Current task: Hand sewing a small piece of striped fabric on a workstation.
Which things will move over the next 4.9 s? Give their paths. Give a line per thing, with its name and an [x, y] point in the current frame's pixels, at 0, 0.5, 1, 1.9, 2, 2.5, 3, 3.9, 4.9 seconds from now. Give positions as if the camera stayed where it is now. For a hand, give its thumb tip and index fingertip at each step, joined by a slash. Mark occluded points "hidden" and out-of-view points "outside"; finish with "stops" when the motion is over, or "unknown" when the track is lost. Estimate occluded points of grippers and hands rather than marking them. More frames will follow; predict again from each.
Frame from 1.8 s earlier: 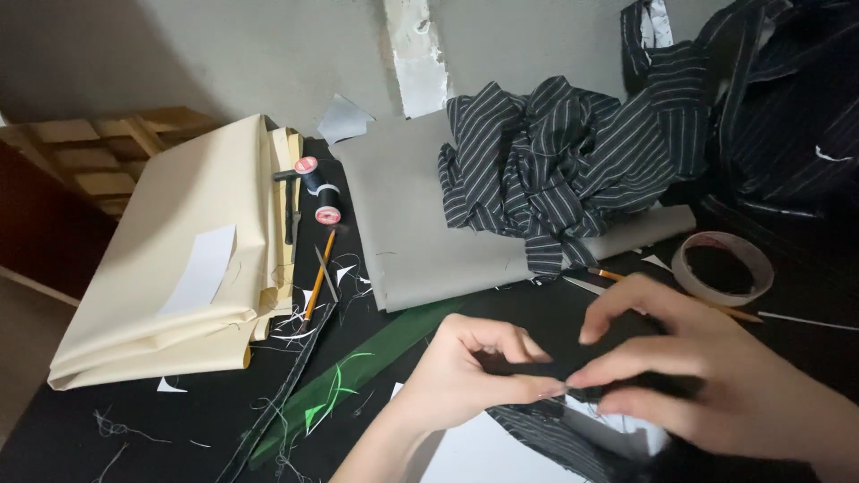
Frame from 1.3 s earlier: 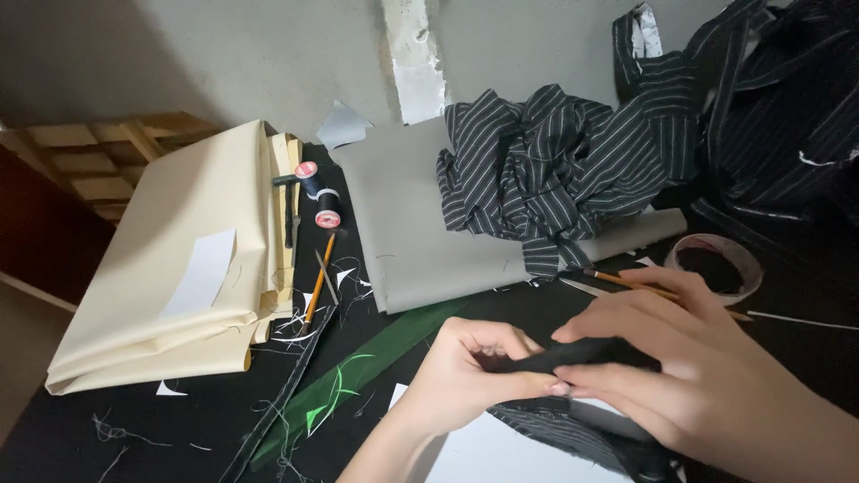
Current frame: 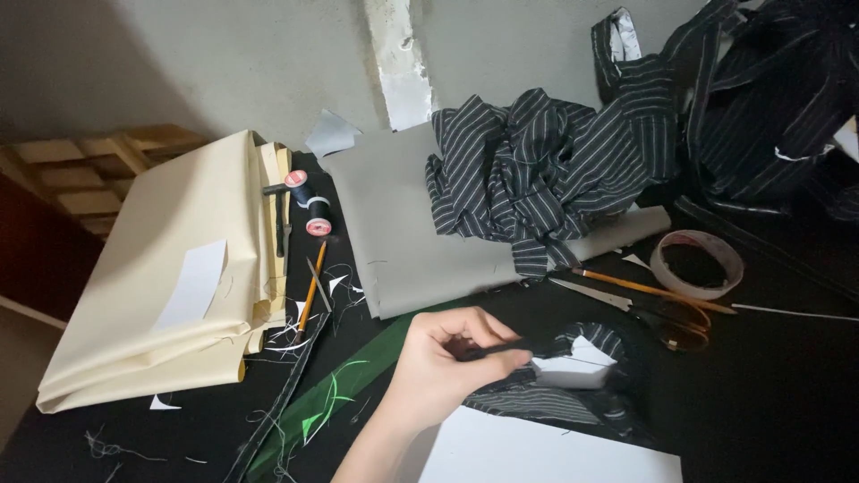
small black pinstriped fabric piece with white lining: [564, 381] [564, 385] [571, 393] [557, 385] [558, 386] [558, 383] [559, 383] [533, 350] [542, 360]
left hand: [527, 358]/[501, 365] [524, 354]/[497, 361] [535, 365]/[505, 368] [533, 347]/[519, 364] [537, 356]/[509, 370] [532, 343]/[527, 347] [534, 348]/[512, 356] [541, 378]/[509, 409] [534, 385]/[503, 428]

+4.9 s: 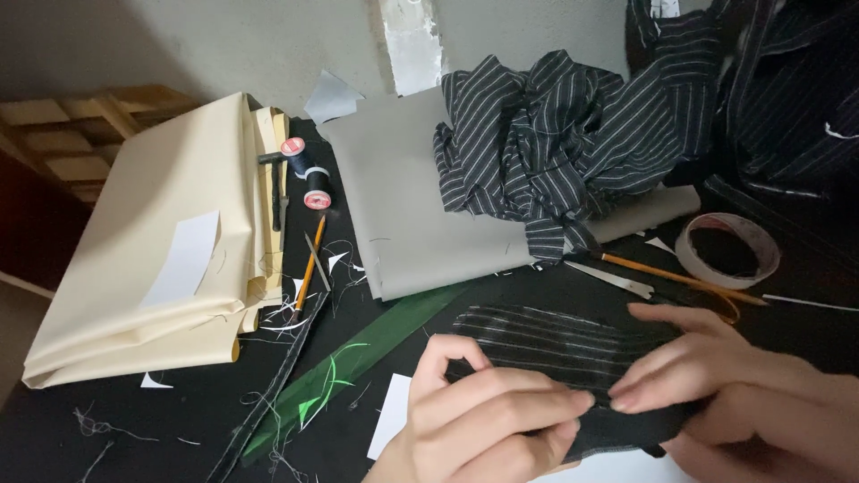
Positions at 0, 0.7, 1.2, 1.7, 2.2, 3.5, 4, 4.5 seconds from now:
small black pinstriped fabric piece with white lining: [570, 369] [594, 383] [615, 463] [603, 418] [607, 423] [510, 287] [529, 310] [556, 361]
left hand: [566, 407]/[525, 453] [591, 449]/[604, 447] outside/[587, 463] [592, 456]/[566, 436] [594, 459]/[568, 438] [475, 284]/[451, 307] [490, 296]/[460, 321] [525, 328]/[503, 330]
right hand: [655, 431]/[683, 463] [672, 449]/[689, 471] outside/[694, 475] [654, 422]/[625, 431] [628, 425]/[647, 440] unknown

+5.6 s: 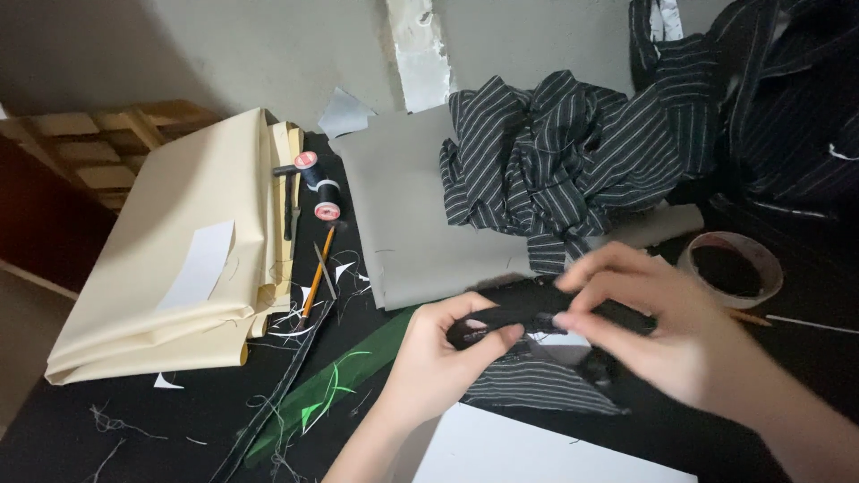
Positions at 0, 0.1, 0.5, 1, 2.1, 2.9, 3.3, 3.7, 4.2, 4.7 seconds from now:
small black pinstriped fabric piece with white lining: [544, 352] [546, 352] [543, 361] [538, 369] [533, 348] [541, 371] [567, 399] [546, 363] [544, 365] [576, 408]
left hand: [517, 332]/[511, 337] [515, 331]/[508, 338] [517, 335]/[513, 335] [515, 336]/[512, 332] [524, 362]/[509, 346] [535, 378]/[519, 365] [555, 410]/[543, 393] [534, 425]/[531, 382] [535, 429]/[534, 387] [562, 419]/[557, 403]
right hand: [571, 328]/[576, 337] [589, 321]/[590, 331] [586, 330]/[574, 322] [557, 335]/[589, 356] [561, 358]/[571, 375] [589, 376]/[609, 398] [601, 396]/[647, 403] [606, 381]/[628, 414] [602, 372]/[630, 412] [615, 392]/[654, 412]

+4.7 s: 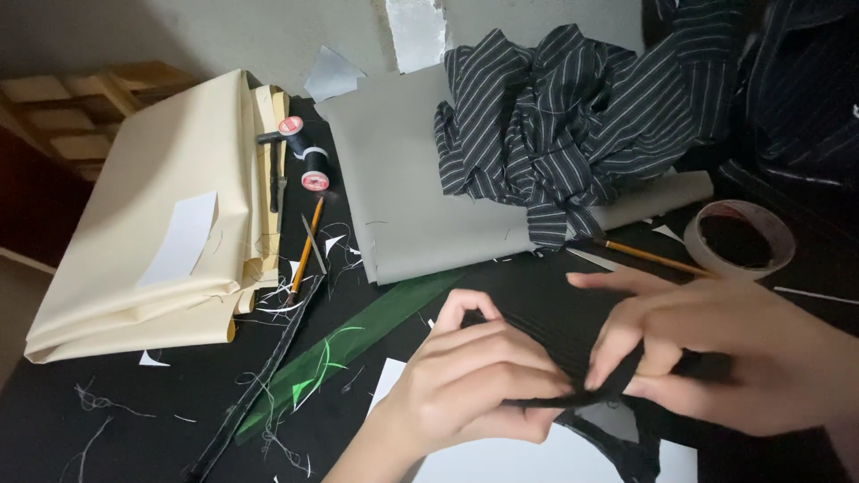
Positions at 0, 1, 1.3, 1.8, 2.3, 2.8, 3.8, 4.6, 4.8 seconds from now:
small black pinstriped fabric piece with white lining: [584, 389] [601, 405] [605, 409] [600, 414] [563, 452] [603, 453] [590, 452] [592, 458] [593, 459]
left hand: [569, 401]/[563, 384] [572, 405]/[559, 389] [576, 407]/[568, 394] [569, 405]/[573, 392] [616, 436]/[622, 417] [668, 416]/[655, 408] [644, 406]/[647, 399] stops
right hand: [628, 373]/[669, 394] [602, 374]/[632, 378] [593, 366]/[623, 384] [586, 378]/[611, 387] [604, 414]/[613, 418] [641, 415]/[654, 431] [627, 423]/[650, 428] [628, 421]/[650, 427] [632, 423]/[642, 430]

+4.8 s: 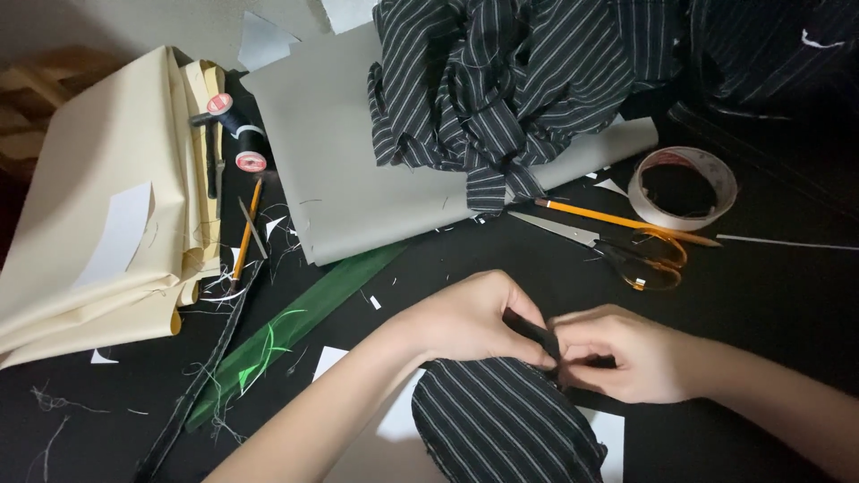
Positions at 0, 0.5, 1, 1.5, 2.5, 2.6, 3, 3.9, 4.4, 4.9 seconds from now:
small black pinstriped fabric piece with white lining: [513, 416] [511, 412] [509, 414] [530, 398] [470, 273] [455, 252] [418, 248] [473, 358] [461, 298] [441, 298]
left hand: [550, 363]/[561, 353] [547, 358]/[548, 353] [532, 362]/[534, 357] [550, 352]/[550, 345] [432, 278]/[424, 279] [415, 272]/[407, 275] [365, 264]/[352, 296] [432, 344]/[412, 266] [388, 270]/[385, 274] [399, 265]/[401, 248]
right hand: [558, 378]/[565, 384] [553, 378]/[575, 386] [550, 380]/[556, 379] [572, 370]/[563, 346] unknown

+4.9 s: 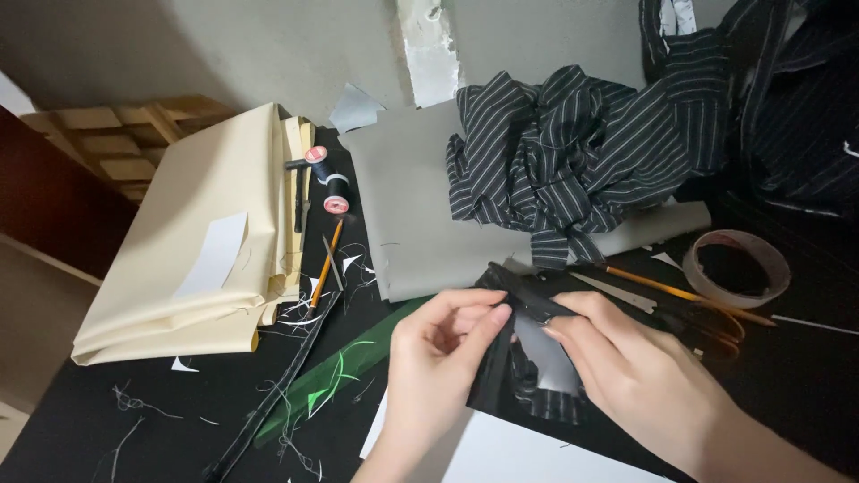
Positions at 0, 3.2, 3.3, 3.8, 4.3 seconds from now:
small black pinstriped fabric piece with white lining: [537, 349] [532, 324] [536, 331] [530, 327] [509, 328]
left hand: [504, 315]/[505, 301] [470, 330]/[478, 269] [482, 334]/[491, 276] [483, 335]/[497, 291] [457, 322]/[455, 302]
right hand: [564, 342]/[551, 326] [786, 323]/[741, 303] [699, 340]/[664, 317] [539, 385]/[530, 383] [543, 438]/[530, 439]

